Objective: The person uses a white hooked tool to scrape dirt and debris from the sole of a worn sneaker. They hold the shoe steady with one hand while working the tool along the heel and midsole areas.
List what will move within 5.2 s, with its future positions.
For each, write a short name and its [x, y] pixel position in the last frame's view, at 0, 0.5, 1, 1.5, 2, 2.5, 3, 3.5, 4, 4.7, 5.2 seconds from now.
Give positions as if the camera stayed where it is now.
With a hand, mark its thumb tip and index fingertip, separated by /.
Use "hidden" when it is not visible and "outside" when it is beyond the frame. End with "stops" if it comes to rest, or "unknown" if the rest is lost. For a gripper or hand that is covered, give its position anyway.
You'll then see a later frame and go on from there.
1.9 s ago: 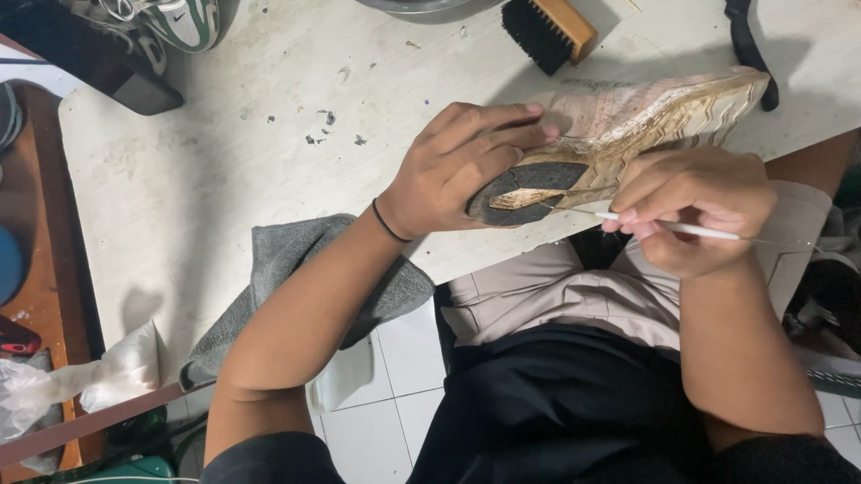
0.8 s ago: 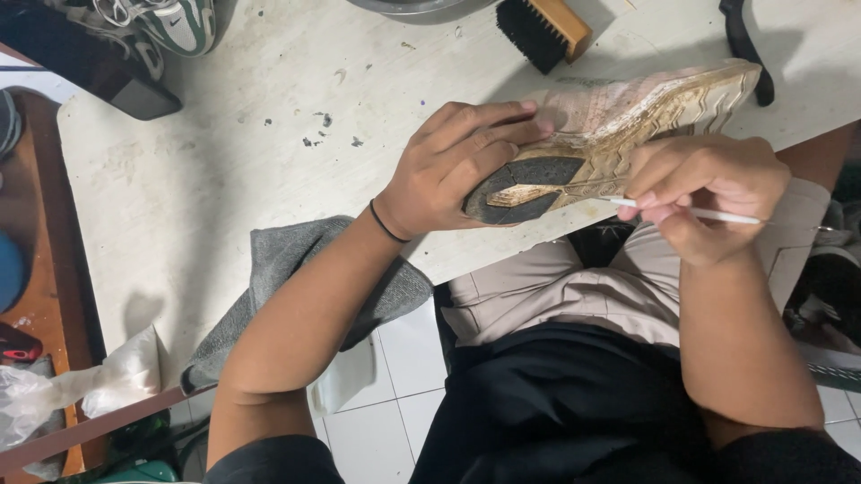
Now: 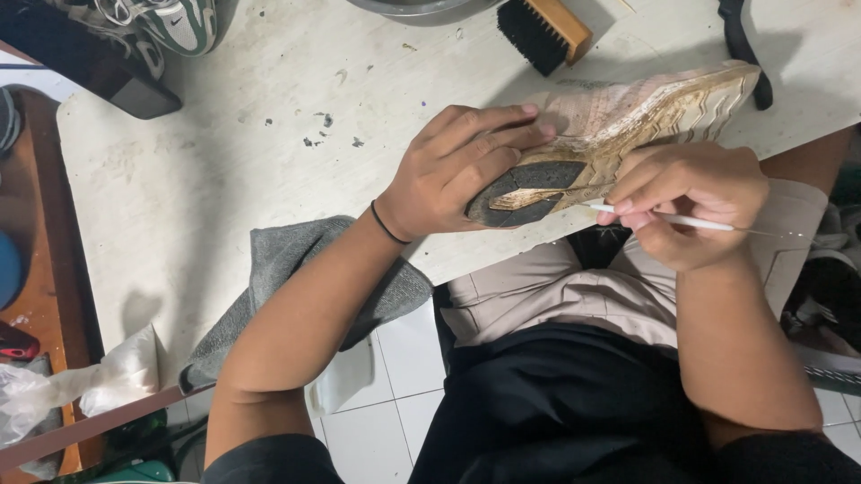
white hooked scraping tool: [662, 216] [664, 216] [658, 217] [670, 217] [671, 217] [667, 216] [664, 217] [640, 222] [647, 219] [664, 216] [666, 216]
left hand: [535, 223]/[526, 161] [537, 219]/[528, 157] [535, 223]/[526, 160] [543, 219]/[531, 156] [535, 222]/[533, 156] [537, 222]/[528, 154] [547, 214]/[527, 151] stops
right hand: [627, 212]/[628, 216] [627, 214]/[628, 212] [617, 217]/[620, 216] [631, 217]/[629, 218] [629, 219]/[629, 218] [623, 217]/[624, 214] [622, 212]/[623, 220] [595, 212]/[594, 217] [602, 214]/[599, 214] [616, 210]/[614, 216] [621, 209]/[620, 217]

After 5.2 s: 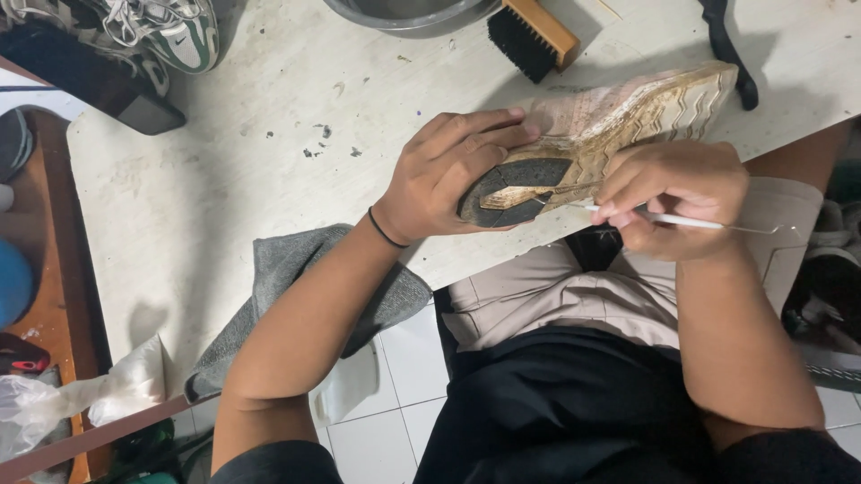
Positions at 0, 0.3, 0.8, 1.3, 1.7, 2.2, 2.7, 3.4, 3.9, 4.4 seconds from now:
white hooked scraping tool: [655, 216] [646, 217] [655, 216] [652, 216] [657, 214] [657, 214] [660, 212] [621, 216] [610, 217] [617, 218]
left hand: [539, 219]/[512, 154] [540, 216]/[514, 151] [538, 216]/[519, 149] [537, 218]/[511, 156] [538, 218]/[510, 155] [534, 221]/[508, 156] [531, 220]/[505, 156] [534, 214]/[511, 150] [534, 213]/[504, 137] [533, 213]/[505, 139]
right hand: [612, 210]/[611, 218] [608, 208]/[610, 223] [613, 213]/[610, 215] [610, 208]/[609, 216] [613, 204]/[613, 211] [614, 207]/[609, 213] [614, 206]/[617, 208] [588, 204]/[589, 200] [574, 201]/[574, 205] [578, 197]/[582, 205]

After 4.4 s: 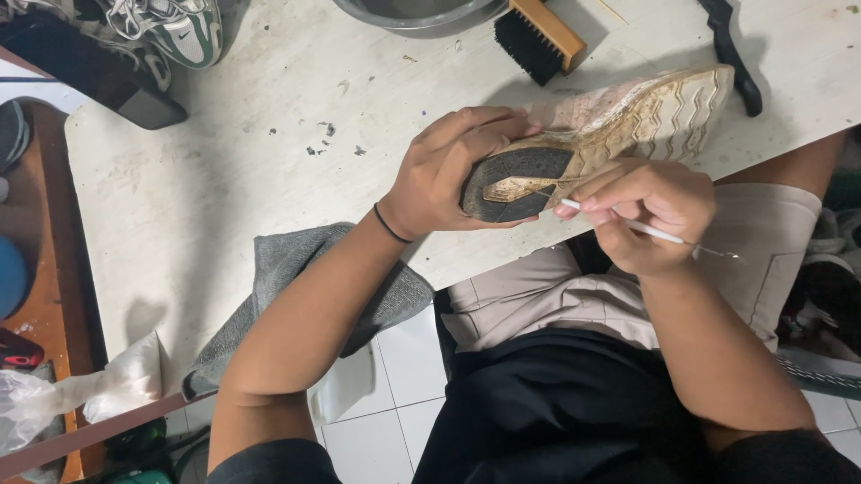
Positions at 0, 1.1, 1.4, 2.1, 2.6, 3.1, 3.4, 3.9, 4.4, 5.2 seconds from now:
white hooked scraping tool: [623, 221] [598, 216] [593, 217] [603, 213] [590, 223] [618, 226] [593, 214] [578, 223] [593, 213] [581, 205]
left hand: [539, 214]/[513, 139] [536, 215]/[511, 138] [537, 216]/[509, 138] [541, 215]/[514, 137] [538, 218]/[510, 137] [540, 215]/[510, 128] stops
right hand: [584, 198]/[587, 207] [562, 200]/[559, 190] [566, 193]/[566, 194] [565, 199]/[577, 189] [557, 198]/[576, 202] [578, 195]/[604, 217] [560, 187]/[573, 198] [547, 191]/[571, 209] [563, 188]/[581, 206] [548, 180]/[564, 194]

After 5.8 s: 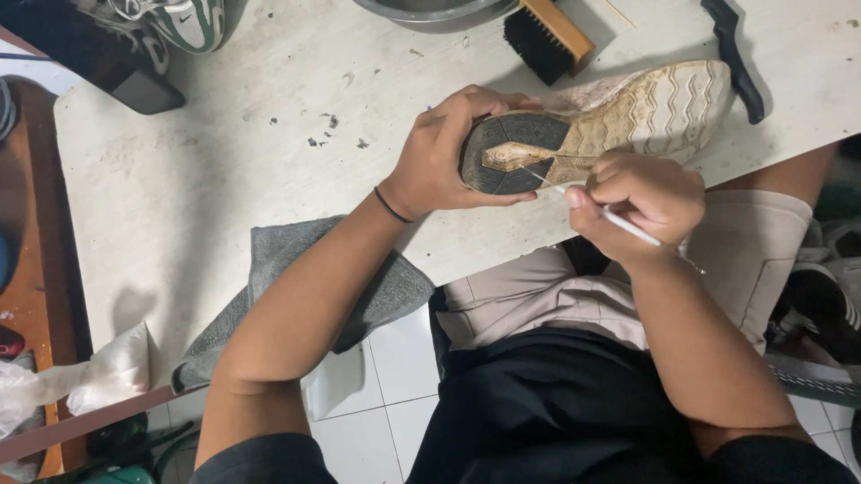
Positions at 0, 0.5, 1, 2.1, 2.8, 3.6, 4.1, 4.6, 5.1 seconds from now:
white hooked scraping tool: [608, 215] [590, 198] [581, 196] [583, 204] [587, 207] [596, 192] [584, 198] [607, 191] [582, 190]
right hand: [571, 188]/[606, 215] [559, 170]/[575, 191] [554, 167]/[568, 186] [554, 172]/[569, 192] [557, 168]/[582, 202] [561, 162]/[578, 184] [557, 169]/[569, 196] [574, 162]/[592, 187] [556, 158]/[569, 181]

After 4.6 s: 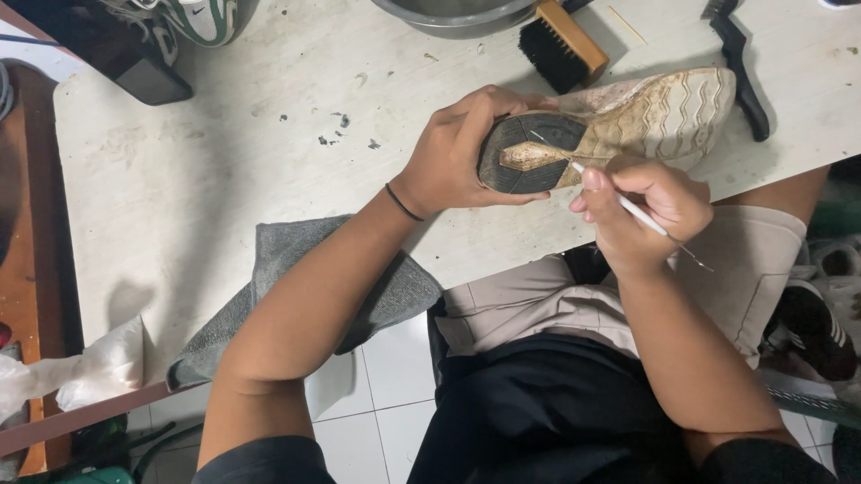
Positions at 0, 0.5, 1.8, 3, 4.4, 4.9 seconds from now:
worn pale pink sneaker: [605, 130] [603, 130] [602, 128] [471, 154] [428, 100] [439, 107]
white hooked scraping tool: [620, 199] [596, 197] [588, 198] [696, 159] [694, 160] [682, 165]
left hand: [548, 199]/[522, 112] [549, 197]/[522, 113] [545, 193]/[518, 109] [481, 83]/[466, 127] [525, 117]/[469, 105] [483, 108]/[420, 131]
right hand: [589, 169]/[604, 195] [571, 165]/[582, 189] [563, 166]/[580, 196] [690, 119]/[682, 153] [685, 121]/[674, 155] [665, 129]/[666, 160]

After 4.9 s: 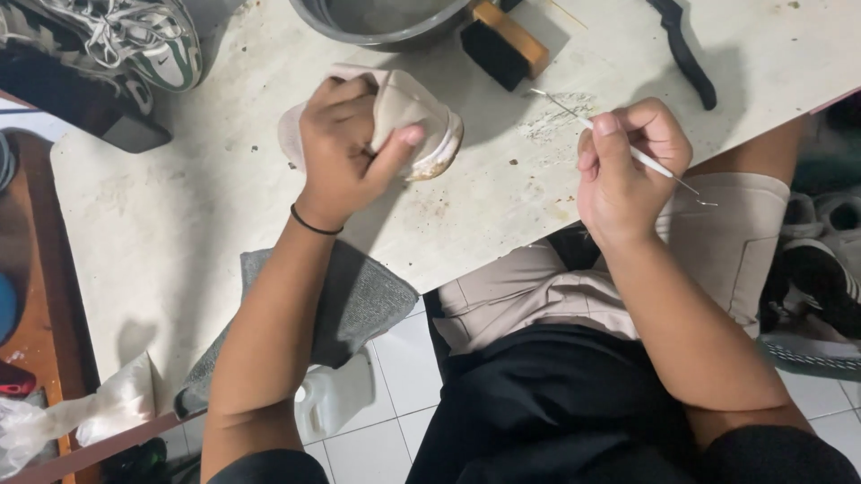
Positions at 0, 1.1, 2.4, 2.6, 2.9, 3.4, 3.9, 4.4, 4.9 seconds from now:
worn pale pink sneaker: [379, 126] [443, 227] stops
white hooked scraping tool: [628, 149] [532, 235] [610, 156] [598, 162] [594, 157] [598, 151] [598, 159] [604, 160] [602, 153]
left hand: [419, 122]/[368, 151] [373, 160]/[451, 93] [416, 137]/[469, 129] [416, 174]/[470, 125] [436, 175]/[472, 132] [448, 174]/[470, 130] [444, 165]/[472, 129] [440, 164]/[471, 127] [436, 165]/[470, 130]
right hand: [605, 117]/[614, 146] [486, 246]/[514, 218] [593, 158]/[585, 159] [572, 176]/[571, 170] [567, 166]/[572, 162] [576, 159]/[581, 154] [577, 165]/[586, 158] [580, 165]/[587, 158] [577, 157]/[592, 150]

